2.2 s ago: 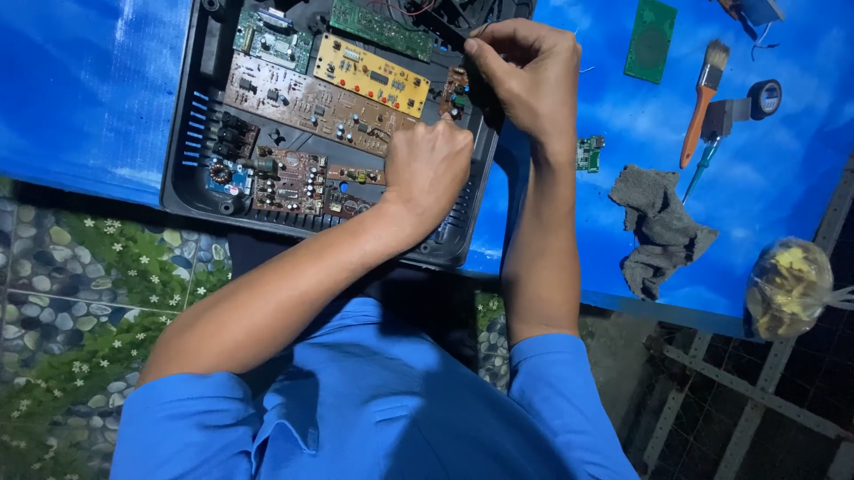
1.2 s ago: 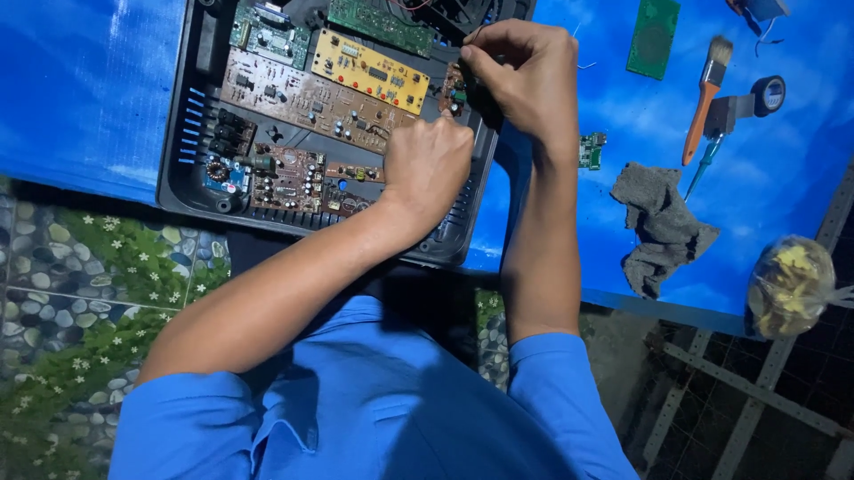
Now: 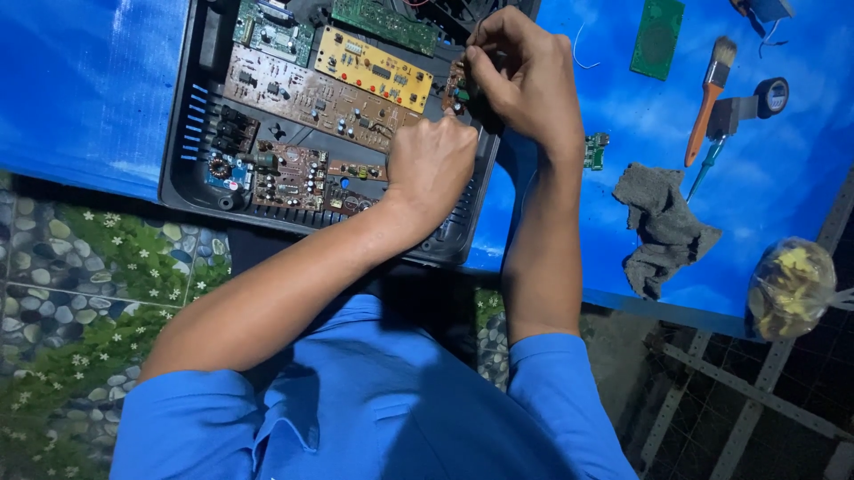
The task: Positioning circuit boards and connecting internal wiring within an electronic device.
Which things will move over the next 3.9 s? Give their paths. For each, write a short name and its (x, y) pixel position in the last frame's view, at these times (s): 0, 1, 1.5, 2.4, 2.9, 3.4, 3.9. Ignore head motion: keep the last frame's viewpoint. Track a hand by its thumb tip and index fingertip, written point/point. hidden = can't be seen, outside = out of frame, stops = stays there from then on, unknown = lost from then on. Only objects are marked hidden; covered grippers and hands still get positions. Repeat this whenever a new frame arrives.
thin black wire: (476, 27) (476, 28) (475, 29) (471, 44) (474, 38) stops
left hand: (451, 122)/(450, 158) (450, 124)/(451, 153) (448, 132)/(452, 160) (446, 134)/(449, 154) (450, 130)/(450, 111) (444, 172)/(432, 145) (158, 174)/(157, 164)
right hand: (469, 47)/(472, 49) (466, 55)/(468, 48) (466, 53)/(468, 52) (469, 68)/(465, 73) (485, 63)/(473, 55) (510, 54)/(501, 49) (468, 107)/(474, 79)

